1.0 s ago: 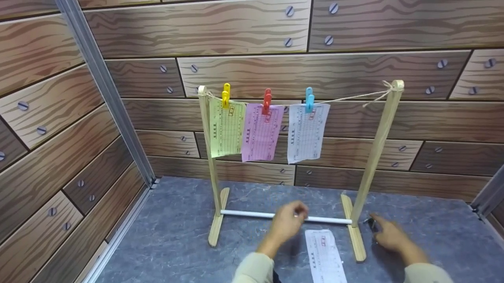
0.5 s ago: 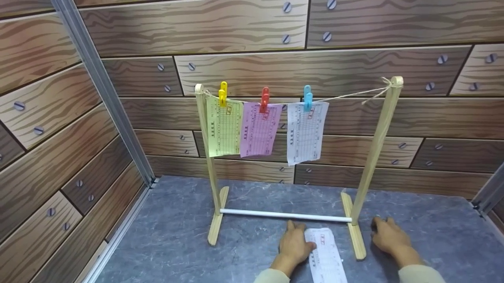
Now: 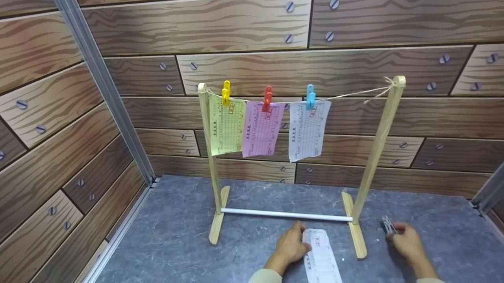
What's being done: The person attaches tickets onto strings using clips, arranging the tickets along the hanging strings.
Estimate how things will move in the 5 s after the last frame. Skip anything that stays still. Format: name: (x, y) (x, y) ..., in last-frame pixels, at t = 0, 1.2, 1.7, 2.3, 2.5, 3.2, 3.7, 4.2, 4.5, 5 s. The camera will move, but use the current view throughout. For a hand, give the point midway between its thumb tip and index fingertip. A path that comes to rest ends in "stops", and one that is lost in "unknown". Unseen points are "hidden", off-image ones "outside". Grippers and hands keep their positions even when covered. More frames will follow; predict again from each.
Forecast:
white paper ticket: (321, 257) (320, 257) (324, 224) (333, 177) (335, 153) (358, 124) (353, 118) (351, 125) (348, 130) hidden
gray clothespin clip: (388, 226) (391, 215) (396, 185) (399, 163) (405, 145) (411, 137) (409, 102) (363, 90) (352, 98) hidden
left hand: (313, 238) (310, 233) (316, 205) (330, 152) (333, 133) (348, 96) (351, 104) stops
right hand: (394, 230) (399, 217) (397, 186) (401, 165) (405, 151) (414, 140) (410, 109) (373, 83) (358, 91) unknown

